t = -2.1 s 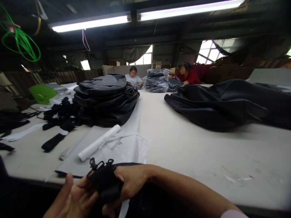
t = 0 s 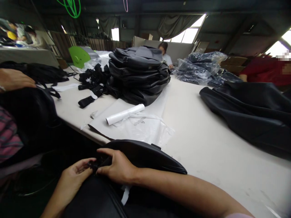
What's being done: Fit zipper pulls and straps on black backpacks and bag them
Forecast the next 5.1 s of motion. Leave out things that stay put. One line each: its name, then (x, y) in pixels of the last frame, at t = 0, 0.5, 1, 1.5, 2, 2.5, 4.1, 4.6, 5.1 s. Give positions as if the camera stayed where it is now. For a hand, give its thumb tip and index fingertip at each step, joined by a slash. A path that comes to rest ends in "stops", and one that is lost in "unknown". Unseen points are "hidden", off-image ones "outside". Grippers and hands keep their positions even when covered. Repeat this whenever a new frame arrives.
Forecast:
black backpack: (127, 191) (129, 199) (129, 206) (129, 207) (130, 206) (133, 200) hidden outside outside
black strap with metal clips: (104, 161) (99, 170) (100, 166) (101, 167) (100, 166) (103, 165) (109, 173) (132, 194) (149, 200)
left hand: (97, 166)/(95, 161) (91, 172)/(92, 173) (92, 171)/(92, 172) (90, 177)/(91, 177) (92, 173)/(93, 170) (89, 181)/(97, 172) unknown
right hand: (95, 174)/(95, 153) (95, 184)/(95, 172) (96, 167)/(97, 165) (99, 170)/(94, 162) (99, 172)/(92, 167) (96, 173)/(95, 165) (99, 194)/(102, 175) (147, 215)/(139, 203) (164, 201)/(158, 192)

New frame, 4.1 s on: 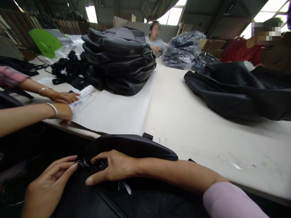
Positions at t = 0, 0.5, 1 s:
black backpack: hidden (141, 194) (146, 189)
black strap with metal clips: (98, 165) (123, 179) (138, 180)
right hand: (88, 187)/(91, 169) (138, 192)/(131, 185) (152, 178)/(147, 171)

